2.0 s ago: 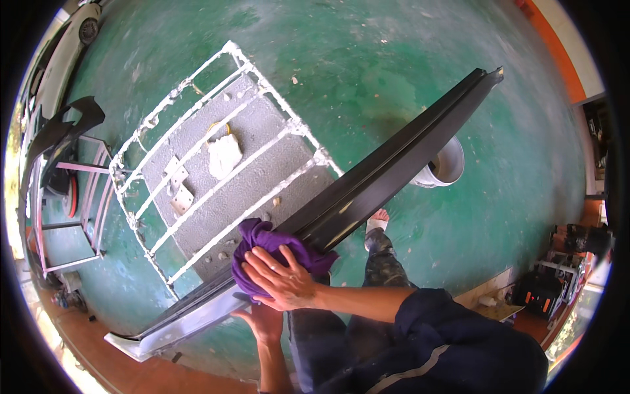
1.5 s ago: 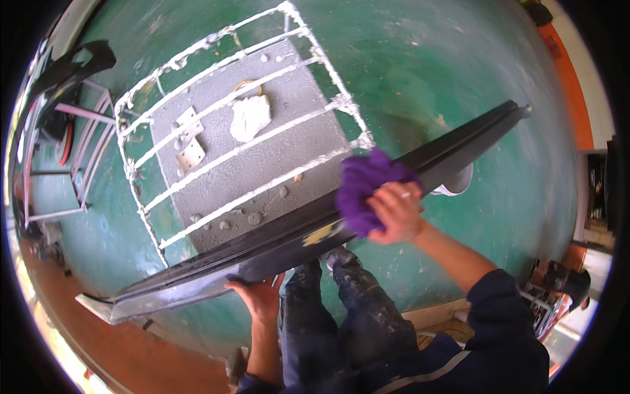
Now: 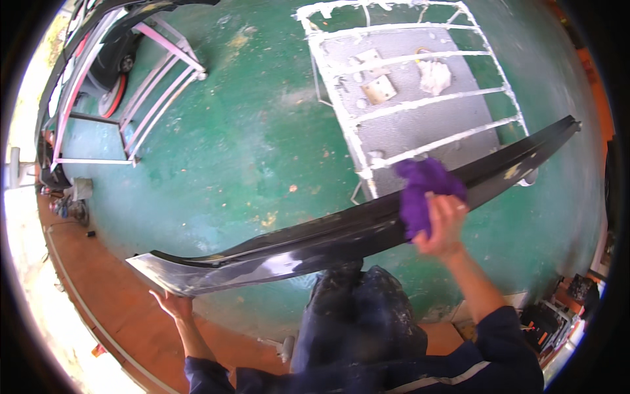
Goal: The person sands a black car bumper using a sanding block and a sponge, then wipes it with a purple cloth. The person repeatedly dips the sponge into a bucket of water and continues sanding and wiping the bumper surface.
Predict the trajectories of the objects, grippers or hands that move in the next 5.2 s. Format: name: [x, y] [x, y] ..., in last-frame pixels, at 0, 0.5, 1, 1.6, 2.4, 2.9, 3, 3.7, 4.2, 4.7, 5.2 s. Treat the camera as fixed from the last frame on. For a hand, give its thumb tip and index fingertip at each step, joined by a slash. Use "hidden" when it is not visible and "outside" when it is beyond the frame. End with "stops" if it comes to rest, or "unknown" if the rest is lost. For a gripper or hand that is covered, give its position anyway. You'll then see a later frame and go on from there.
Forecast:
long black car bumper: [384, 222] [330, 226] [317, 241] [265, 250] [295, 250] [300, 250] [303, 250] [308, 291] [274, 267] [274, 271] [271, 263]
purple cloth: [426, 194] [367, 217] [207, 264] [288, 244] [176, 239] [155, 261] [147, 263] [205, 348] [293, 297] [164, 309] [196, 277]
left hand: [150, 289]/[165, 271] [162, 263]/[172, 252] [168, 264]/[183, 252] [166, 260]/[177, 249] [176, 258]/[189, 246] [157, 278]/[168, 264] [147, 272]/[161, 260] [116, 267]/[132, 258] [98, 279]/[113, 276] [121, 311]/[115, 286] [96, 288]/[110, 277]
right hand: [419, 228]/[429, 195] [328, 234]/[350, 204] [174, 264]/[191, 248] [281, 267]/[291, 241] [152, 270]/[144, 254] [145, 276]/[135, 259] [136, 275]/[128, 258] [150, 314]/[139, 312] [234, 286]/[265, 283] [138, 302]/[141, 295] [159, 282]/[163, 276]

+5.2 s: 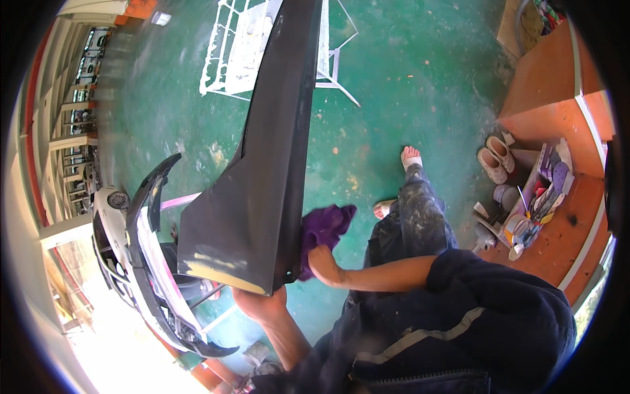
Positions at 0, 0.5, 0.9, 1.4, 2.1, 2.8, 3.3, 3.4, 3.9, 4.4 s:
long black car bumper: [279, 123] [274, 131] [277, 127] [271, 116] [270, 120] [309, 52] [303, 28] [300, 13] [290, 5] [289, 6]
purple cloth: [323, 231] [315, 271] [315, 262] [328, 263] [288, 61] [310, 79] [321, 13] [319, 28] outside outside
left hand: [235, 272]/[240, 254] [227, 275]/[235, 254] [232, 277]/[236, 252] [217, 266]/[220, 243] [197, 306]/[206, 280] [266, 162]/[245, 166] [286, 21]/[276, 21] outside/[277, 4] outside/[277, 8] [287, 11]/[279, 20]
right hand: [308, 266]/[307, 260] [308, 279]/[304, 286] [302, 261]/[300, 270] [316, 271]/[309, 275] [262, 95]/[265, 85] [305, 104]/[307, 94] [306, 13]/[318, 11] [304, 31]/[318, 30] outside outside

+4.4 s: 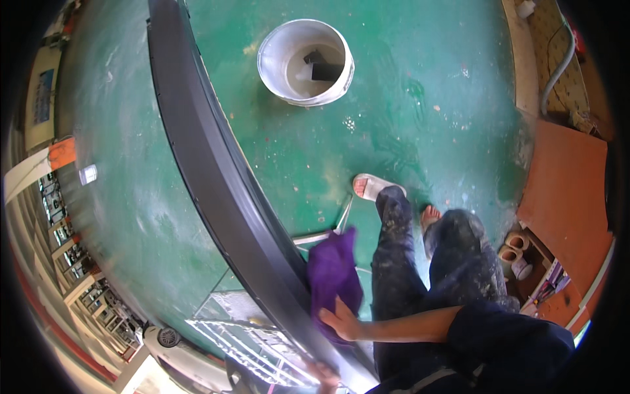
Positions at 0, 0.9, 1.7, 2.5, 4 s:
long black car bumper: [266, 271] [188, 183] [189, 166] [204, 145] [212, 151]
purple cloth: [335, 281] [286, 209] [279, 199] [209, 20] [228, 4]
left hand: [316, 360]/[300, 345] [143, 184]/[170, 176] [155, 157]/[185, 160] [174, 149]/[203, 149] [173, 170]/[207, 168]
right hand: [311, 304]/[316, 281] [224, 199]/[244, 199] [237, 172]/[249, 171] outside/[176, 7] outside

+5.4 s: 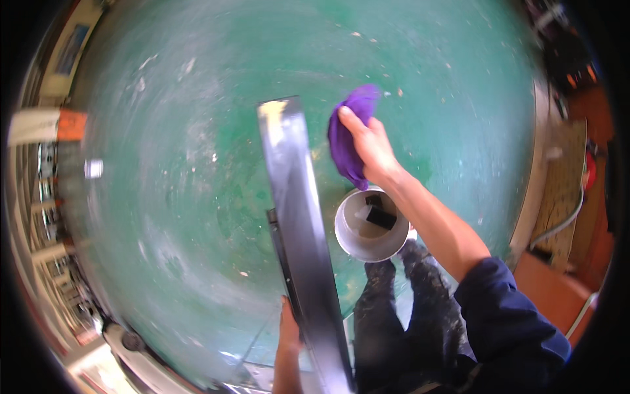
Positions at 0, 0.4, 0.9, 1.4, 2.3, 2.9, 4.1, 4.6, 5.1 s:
long black car bumper: [315, 295] [342, 295] [342, 305] [366, 332] outside hidden [343, 358] [344, 382] [349, 382]
purple cloth: [349, 136] [312, 207] [394, 210] [381, 229] stops
left hand: [282, 295]/[307, 292] [297, 282]/[318, 281] [326, 345]/[307, 336] outside outside unknown
right hand: [341, 111]/[333, 123] [318, 260]/[307, 239] [406, 206]/[412, 217] [398, 290]/[386, 278] unknown

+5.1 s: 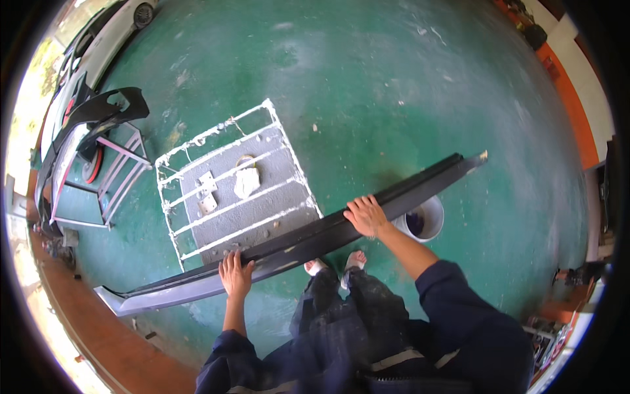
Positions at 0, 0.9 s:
long black car bumper: [300, 244] [313, 237]

